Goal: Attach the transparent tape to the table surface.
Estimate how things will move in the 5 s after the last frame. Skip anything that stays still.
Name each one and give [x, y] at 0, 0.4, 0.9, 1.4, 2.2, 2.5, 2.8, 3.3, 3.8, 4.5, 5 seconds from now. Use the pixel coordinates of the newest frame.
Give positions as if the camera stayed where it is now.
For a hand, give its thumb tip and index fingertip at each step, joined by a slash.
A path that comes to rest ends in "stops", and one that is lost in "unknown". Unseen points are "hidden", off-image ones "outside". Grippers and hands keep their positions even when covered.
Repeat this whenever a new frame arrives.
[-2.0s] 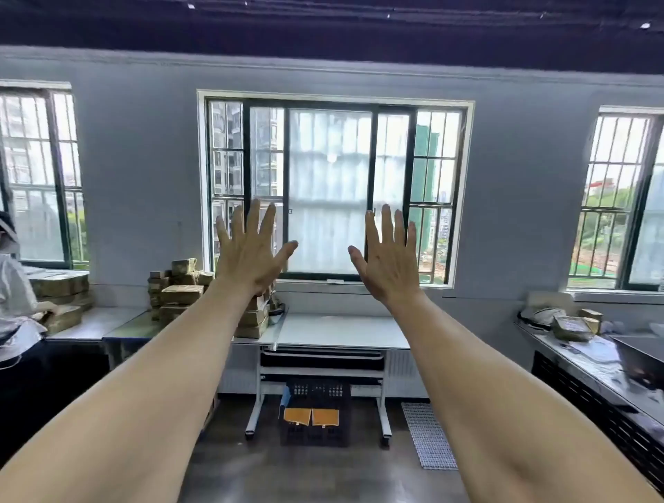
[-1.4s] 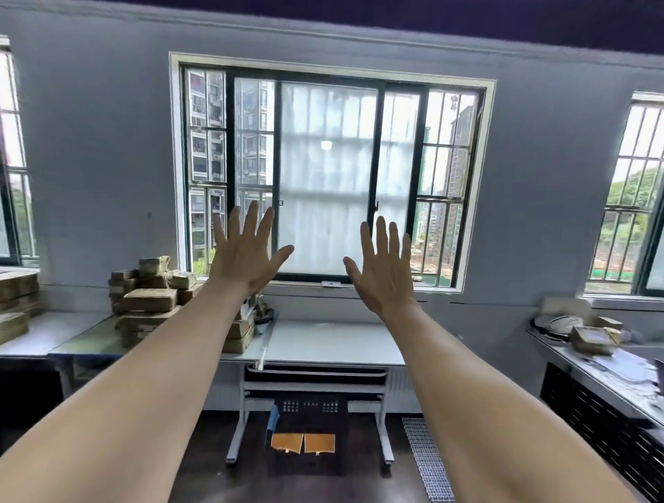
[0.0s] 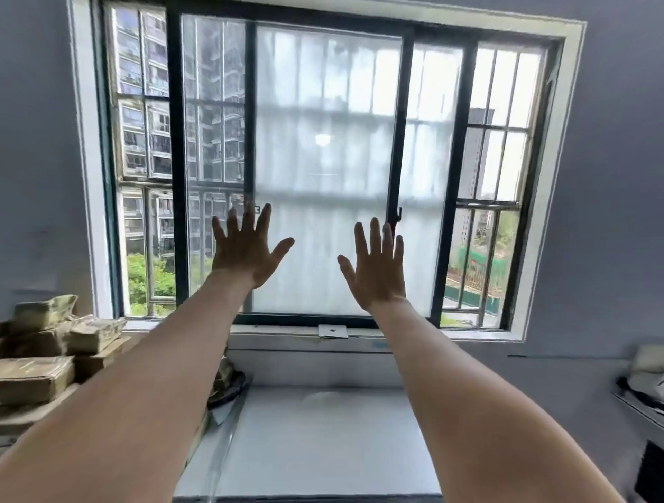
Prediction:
short transparent plastic strip: hidden hidden hidden hidden hidden hidden [240, 404] [236, 403] [236, 405] [244, 395] [264, 401]
left hand: [290, 238]/[266, 202] [284, 216]/[267, 191] [302, 231]/[290, 213] [285, 256]/[274, 243] [251, 351]/[238, 347] [246, 358]/[235, 355] [241, 387]/[236, 388] [237, 416]/[236, 415] [232, 414]/[233, 415] [247, 396]/[251, 397] [268, 413]/[269, 410]
right hand: [343, 257]/[362, 225] [319, 224]/[334, 200] [329, 233]/[341, 216] [302, 257]/[311, 242] [257, 352]/[263, 339] [253, 357]/[261, 345] [247, 384]/[252, 376] [249, 408]/[244, 403] [245, 397]/[245, 393] [253, 386]/[253, 382] [273, 394]/[274, 389]

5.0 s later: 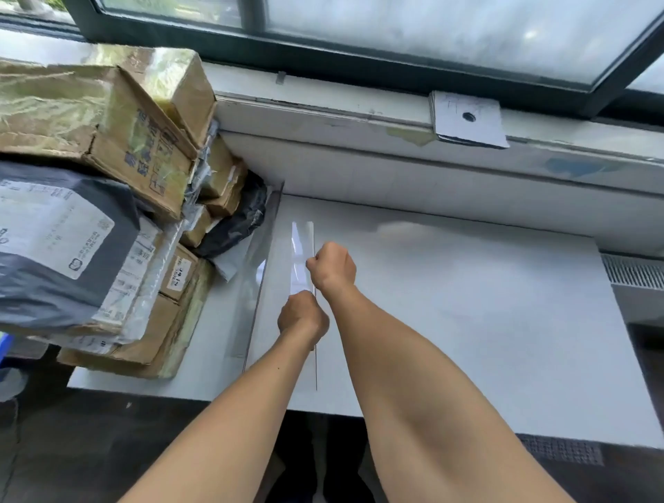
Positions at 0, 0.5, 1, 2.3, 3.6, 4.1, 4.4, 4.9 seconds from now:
short transparent plastic strip: [305, 303] [373, 302] [477, 304] [621, 322] [612, 316] [611, 316] [610, 315] [627, 311]
left hand: [314, 318]/[314, 317] [374, 326]/[378, 327] [478, 332]/[486, 332] [627, 332]/[646, 343] unknown
right hand: [321, 266]/[324, 266] [391, 271]/[392, 275] [489, 279]/[485, 280] [628, 295]/[622, 298] [637, 292]/[635, 295] [638, 292]/[635, 295] [638, 293]/[634, 295] [644, 272]/[643, 278]

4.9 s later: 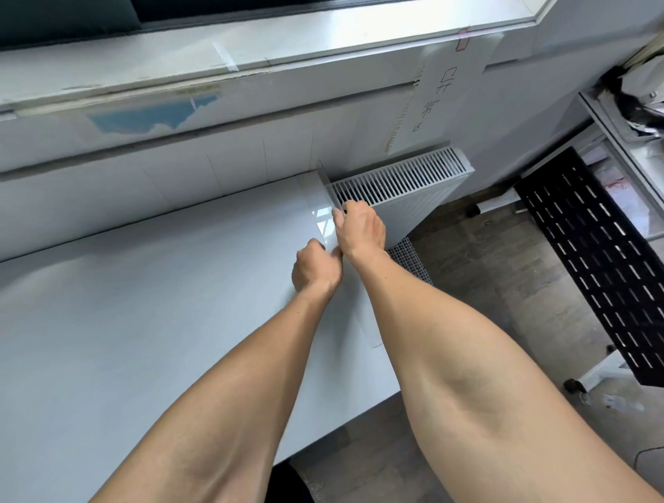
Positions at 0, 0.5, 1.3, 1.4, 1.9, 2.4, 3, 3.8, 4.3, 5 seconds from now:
long transparent plastic strip: hidden hidden hidden hidden outside outside outside outside outside [183, 427]
left hand: [336, 248]/[324, 255] [187, 244]/[163, 229] outside outside outside outside outside outside outside [192, 426]/[198, 431]
right hand: [337, 207]/[347, 210] [237, 222]/[252, 210] outside outside outside outside outside outside outside [196, 299]/[178, 306]

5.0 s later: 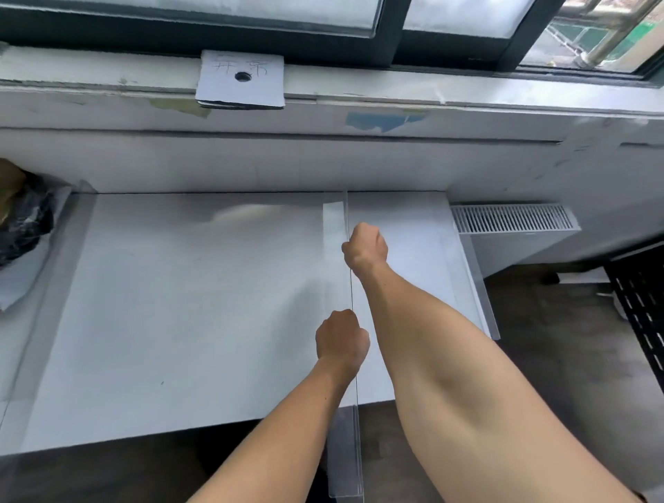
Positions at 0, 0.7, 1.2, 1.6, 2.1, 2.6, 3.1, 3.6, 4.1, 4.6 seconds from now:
long transparent plastic strip: [341, 332] [398, 310] [390, 305] [392, 306] [397, 306] [393, 305] [391, 305] [392, 305] [390, 305] [384, 312]
left hand: [349, 333]/[353, 337] [405, 305]/[408, 313] [398, 301]/[402, 307] [402, 302]/[405, 309] [406, 301]/[411, 307] [401, 301]/[409, 306] [397, 303]/[406, 307] [399, 302]/[408, 305] [392, 290]/[388, 302] [302, 230]/[280, 232]
right hand: [363, 250]/[359, 248] [405, 241]/[402, 239] [396, 240]/[392, 238] [403, 241]/[400, 240] [404, 238]/[401, 240] [398, 239]/[394, 240] [397, 241]/[394, 240] [399, 240]/[396, 240] [383, 230]/[393, 230] [345, 214]/[354, 202]

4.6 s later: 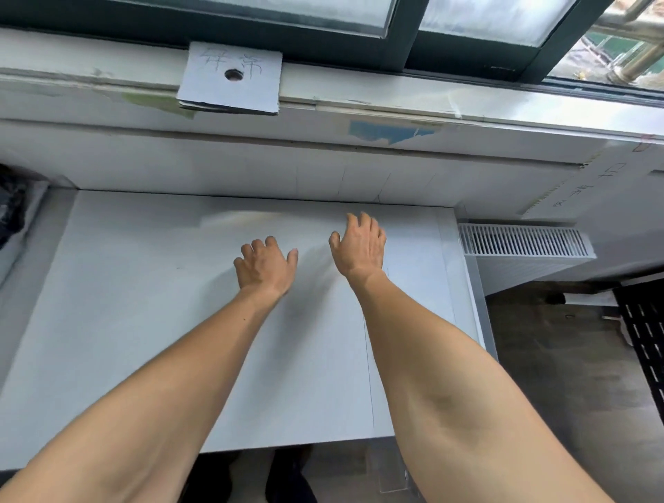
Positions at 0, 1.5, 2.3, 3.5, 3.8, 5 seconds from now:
short transparent plastic strip: hidden outside outside [230, 320] [262, 317] [278, 295]
left hand: [292, 247]/[269, 246] outside/[1, 317] outside [232, 327]/[230, 331] [266, 325]/[268, 333] [281, 315]/[286, 319]
right hand: [340, 231]/[351, 218] outside/[20, 258] outside/[12, 263] [262, 270]/[257, 273] [285, 270]/[282, 270] [296, 258]/[297, 258]

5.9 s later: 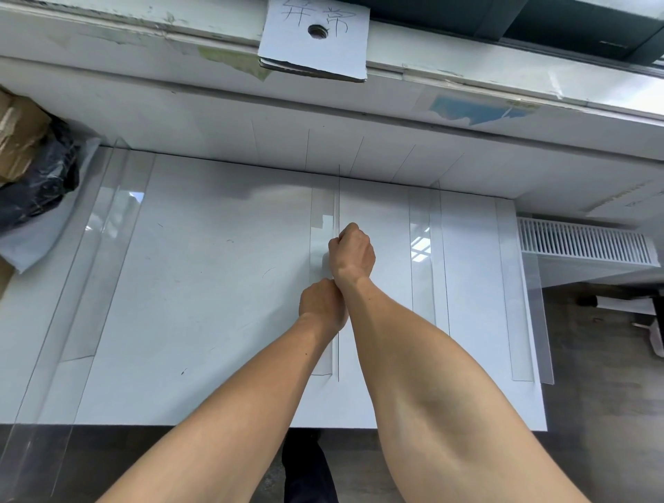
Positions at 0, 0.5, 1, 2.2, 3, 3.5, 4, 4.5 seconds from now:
short transparent plastic strip: [108, 253] [108, 253] [108, 253] [108, 253] [93, 263] [93, 266] [90, 265] [116, 266]
left hand: [329, 296]/[333, 299] [323, 297]/[328, 300] [326, 271]/[313, 287] [46, 275]/[51, 260] [25, 285]/[49, 284] [29, 285]/[50, 287] [53, 278]/[53, 280] [71, 271]/[76, 267]
right hand: [347, 242]/[345, 240] [346, 242]/[345, 241] [336, 233]/[346, 239] [105, 213]/[117, 211] [51, 243]/[57, 249] [60, 245]/[58, 245] [59, 235]/[74, 245] [99, 238]/[93, 245]

